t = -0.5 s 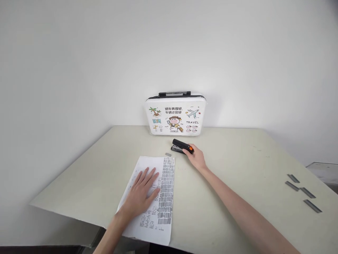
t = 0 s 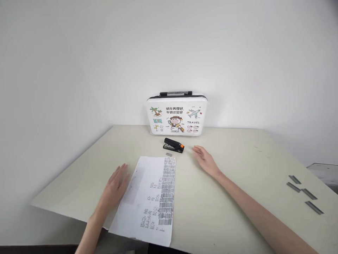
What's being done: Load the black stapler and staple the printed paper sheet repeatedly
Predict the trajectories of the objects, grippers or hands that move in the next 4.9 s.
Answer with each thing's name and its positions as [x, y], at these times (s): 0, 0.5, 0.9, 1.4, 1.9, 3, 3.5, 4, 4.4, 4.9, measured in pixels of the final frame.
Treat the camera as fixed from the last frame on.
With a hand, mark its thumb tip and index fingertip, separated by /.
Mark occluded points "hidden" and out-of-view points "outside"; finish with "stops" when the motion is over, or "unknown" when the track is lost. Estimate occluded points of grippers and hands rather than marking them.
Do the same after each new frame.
black stapler with orange button: [173, 145] [173, 145] [173, 145] [173, 145] [173, 145] [173, 145] [173, 145] [151, 145] [184, 170] [209, 178]
printed paper sheet: [149, 196] [149, 196] [149, 196] [149, 196] [149, 196] [149, 196] [149, 196] [149, 196] [149, 196] [113, 196]
left hand: [129, 175]/[128, 165] [127, 174]/[126, 165] [127, 174]/[127, 166] [139, 167]/[137, 158] [175, 139]/[172, 131] [160, 120]/[151, 114] [158, 128]/[155, 120] [150, 147]/[151, 143] [177, 175]/[177, 167] [127, 186]/[132, 174]
right hand: [193, 152]/[193, 148] [210, 170]/[208, 173] [212, 169]/[208, 171] [212, 168]/[209, 170] [213, 166]/[209, 168] [188, 173]/[185, 177] [170, 173]/[168, 176] [171, 171]/[171, 170] [181, 176]/[182, 169] [207, 186]/[210, 179]

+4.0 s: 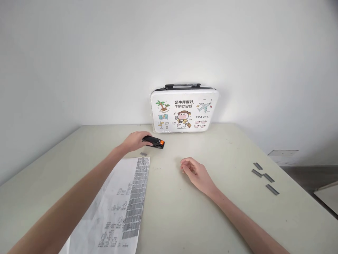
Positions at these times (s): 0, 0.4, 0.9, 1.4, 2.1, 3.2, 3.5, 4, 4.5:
black stapler with orange button: [153, 142] [194, 164] [217, 170] [218, 170] [219, 171] [218, 194] stops
printed paper sheet: [115, 202] [115, 202] [114, 206] [137, 211] [159, 211] stops
grey strip of staples: [144, 154] [144, 154] [144, 154] [144, 154] [144, 153] hidden hidden hidden [165, 182]
left hand: [154, 143]/[153, 140] [192, 168]/[189, 161] [133, 191]/[136, 176] [144, 208]/[146, 184] [143, 157]/[144, 155] [208, 204]/[204, 194] [206, 202]/[201, 198] [180, 190]/[178, 190] [181, 187]/[185, 194]
right hand: [183, 165]/[181, 165] [195, 169]/[193, 162] [223, 176]/[222, 169] [222, 176]/[222, 169] [223, 175]/[220, 169] [235, 185]/[223, 182] [234, 185]/[223, 183] [232, 188]/[221, 186] [231, 188]/[221, 186]

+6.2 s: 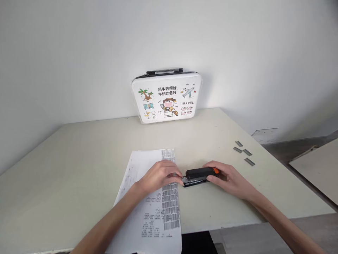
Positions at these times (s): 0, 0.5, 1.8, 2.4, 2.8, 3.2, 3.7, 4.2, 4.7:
black stapler with orange button: [201, 176] [201, 176] [201, 178] [190, 181] [189, 182] [190, 183] [205, 178] [197, 182] [222, 178]
printed paper sheet: [148, 195] [148, 195] [161, 173] [167, 169] [168, 169] [168, 169] [167, 169] [167, 169] [161, 173]
left hand: [186, 185]/[184, 180] [178, 189]/[177, 171] [156, 200]/[187, 196] [174, 197]/[191, 191] [178, 199]/[194, 191] [179, 199]/[193, 191] [177, 200]/[193, 193] [178, 201]/[191, 192] [170, 213]/[180, 194]
right hand: [207, 175]/[203, 174] [206, 176]/[204, 175] [206, 175]/[201, 172] [180, 166]/[179, 170] [179, 168]/[178, 166] [179, 170]/[179, 163] [180, 171]/[176, 161] [193, 177]/[186, 172] [221, 182]/[222, 173]

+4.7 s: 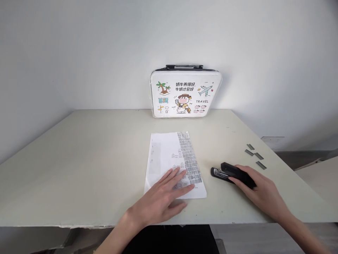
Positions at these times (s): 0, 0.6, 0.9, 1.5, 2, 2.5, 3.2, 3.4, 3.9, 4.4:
black stapler with orange button: [234, 176] [243, 181] [242, 180] [241, 179] [242, 179] [249, 172] [184, 142] [175, 144] stops
printed paper sheet: [173, 164] [172, 162] [172, 162] [172, 162] [171, 163] [202, 157] [219, 160] stops
left hand: [182, 201]/[194, 185] [152, 184]/[156, 162] [152, 183]/[157, 163] [149, 177]/[154, 164] [151, 183]/[156, 163] [195, 179]/[192, 161] [159, 139]/[159, 139] [151, 135]/[151, 139] [152, 136]/[153, 140] [147, 134]/[148, 135]
right hand: [233, 179]/[233, 171] [241, 184]/[240, 176] [241, 182]/[240, 176] [241, 182]/[238, 175] [241, 181]/[240, 176] [247, 175]/[250, 170] [184, 145]/[185, 142] [174, 147]/[174, 142] [177, 142]/[174, 143] [186, 138]/[180, 139]

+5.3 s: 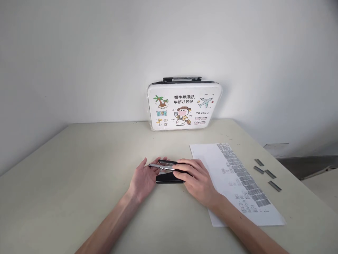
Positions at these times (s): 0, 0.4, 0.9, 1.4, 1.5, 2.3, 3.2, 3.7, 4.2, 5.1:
black stapler with orange button: [172, 171] [177, 166] [181, 163] [184, 158] [184, 157] [185, 148] [179, 145] [130, 149] [125, 148] [125, 148]
grey strip of staples: hidden [151, 168] [156, 173] [155, 171] [155, 171] [154, 168] [155, 169] [158, 169] [157, 169] [214, 174]
left hand: [150, 158]/[160, 158] [151, 158]/[157, 157] [168, 172]/[171, 162] [160, 162]/[159, 163] [158, 161]/[157, 162] [157, 162]/[157, 162] [160, 162]/[160, 163] [156, 162]/[157, 165] [144, 159]/[155, 158] [156, 158]/[165, 161]
right hand: [185, 171]/[174, 176] [190, 168]/[179, 168] [186, 168]/[184, 163] [185, 162]/[188, 158] [185, 162]/[189, 158] [185, 151]/[187, 145] [179, 149]/[180, 143] [133, 153]/[133, 146] [143, 150]/[143, 148] [258, 170]/[257, 169]

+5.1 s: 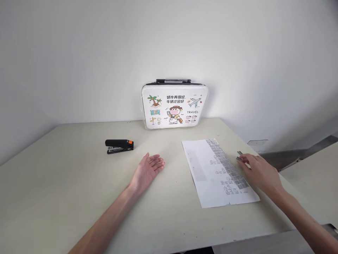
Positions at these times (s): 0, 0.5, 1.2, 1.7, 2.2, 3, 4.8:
printed paper sheet: [215, 170] [215, 170] [215, 170] [215, 170] [215, 170] [215, 171] [108, 203]
grey strip of staples: [204, 166] [244, 166] stops
left hand: [150, 154]/[158, 156] [158, 158]/[148, 166] [152, 156]/[139, 167] [154, 157]/[140, 168] [156, 157]/[141, 168] [161, 161]/[148, 170] [87, 183]/[91, 170]
right hand: [240, 160]/[239, 160] [184, 187]/[183, 191] [148, 183]/[148, 186] [148, 183]/[148, 187] [148, 184]/[148, 187] [219, 174]/[213, 159] [190, 217]/[188, 188]

